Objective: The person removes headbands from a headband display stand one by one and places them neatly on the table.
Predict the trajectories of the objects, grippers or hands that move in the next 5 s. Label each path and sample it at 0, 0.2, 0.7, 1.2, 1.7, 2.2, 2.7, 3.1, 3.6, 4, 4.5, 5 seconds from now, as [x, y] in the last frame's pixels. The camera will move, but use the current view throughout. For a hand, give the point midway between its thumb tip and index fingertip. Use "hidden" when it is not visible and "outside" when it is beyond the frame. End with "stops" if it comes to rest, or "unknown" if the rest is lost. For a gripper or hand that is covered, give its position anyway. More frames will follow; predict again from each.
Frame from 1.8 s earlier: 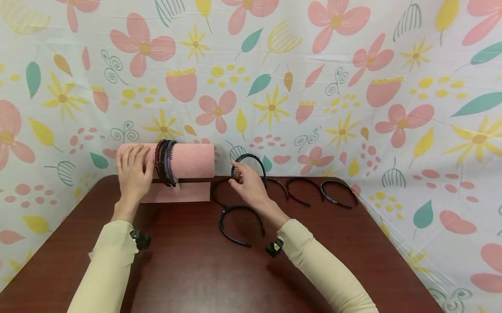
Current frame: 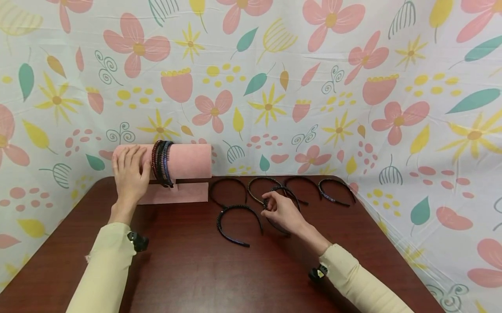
black headband with blue sheen: [282, 208] [283, 212] [284, 217] [284, 218] [285, 219] [285, 217] [285, 218] stops
right hand: [270, 205] [271, 208] [270, 213] [271, 215] [273, 218] [272, 217] [273, 218] [272, 220] [272, 216] [265, 205] [248, 195] [229, 188]

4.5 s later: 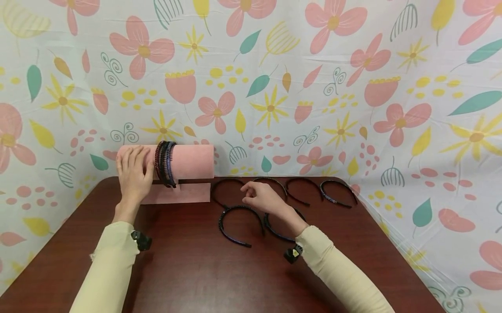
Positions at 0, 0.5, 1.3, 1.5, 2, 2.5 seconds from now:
right hand: [250, 196] [231, 188] [205, 172] [199, 170] [186, 167] [177, 162]

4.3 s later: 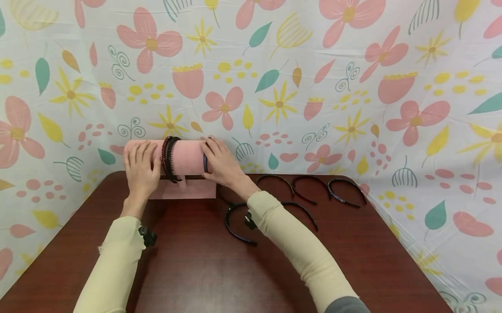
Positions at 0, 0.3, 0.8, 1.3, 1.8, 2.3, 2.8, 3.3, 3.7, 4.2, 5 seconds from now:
dark blue toothed headband: [208, 158] [217, 158] [230, 155] [226, 155] [241, 157] [267, 165] [284, 175] [299, 186] [314, 198] [329, 214] [331, 218]
right hand: [210, 159] [218, 158] [222, 157] [224, 156] [237, 160] [261, 168] [280, 177] [295, 187] [310, 195] [320, 204] [323, 213]

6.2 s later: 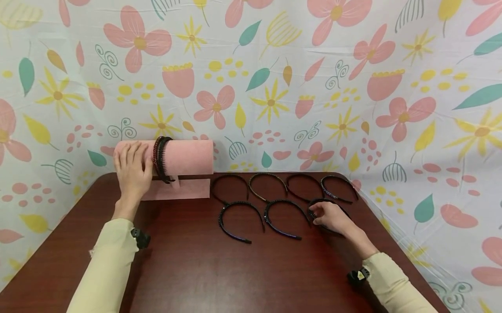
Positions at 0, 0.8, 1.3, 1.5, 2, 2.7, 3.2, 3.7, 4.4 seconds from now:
right hand: [320, 216] [298, 197] [275, 187] [266, 184] [243, 178] [211, 168] [187, 164] [170, 160] [170, 158]

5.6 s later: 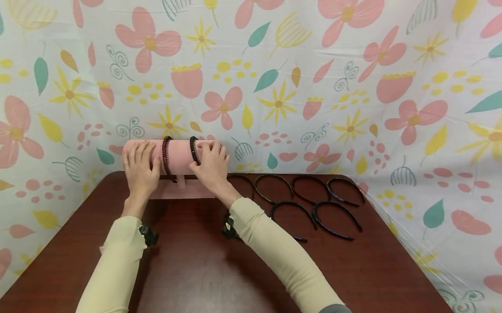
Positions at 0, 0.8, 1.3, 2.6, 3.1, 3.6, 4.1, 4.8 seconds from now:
black toothed headband: [195, 156] [217, 153] [235, 152] [290, 166] [319, 178] [347, 191] [368, 208] [378, 218]
right hand: [204, 155] [223, 155] [233, 155] [280, 168] [306, 179] [331, 188] [353, 198] [361, 209]

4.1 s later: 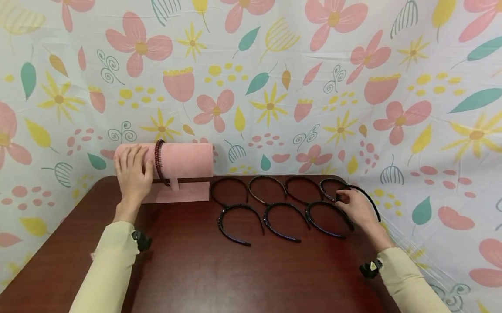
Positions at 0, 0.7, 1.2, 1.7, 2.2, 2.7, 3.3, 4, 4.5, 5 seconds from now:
black toothed headband: [358, 206] [368, 216] [366, 218] [366, 218] stops
right hand: [344, 197] [353, 207] [350, 209] [352, 208] [350, 210] [351, 211] [344, 206] [317, 190] [296, 182] [276, 178]

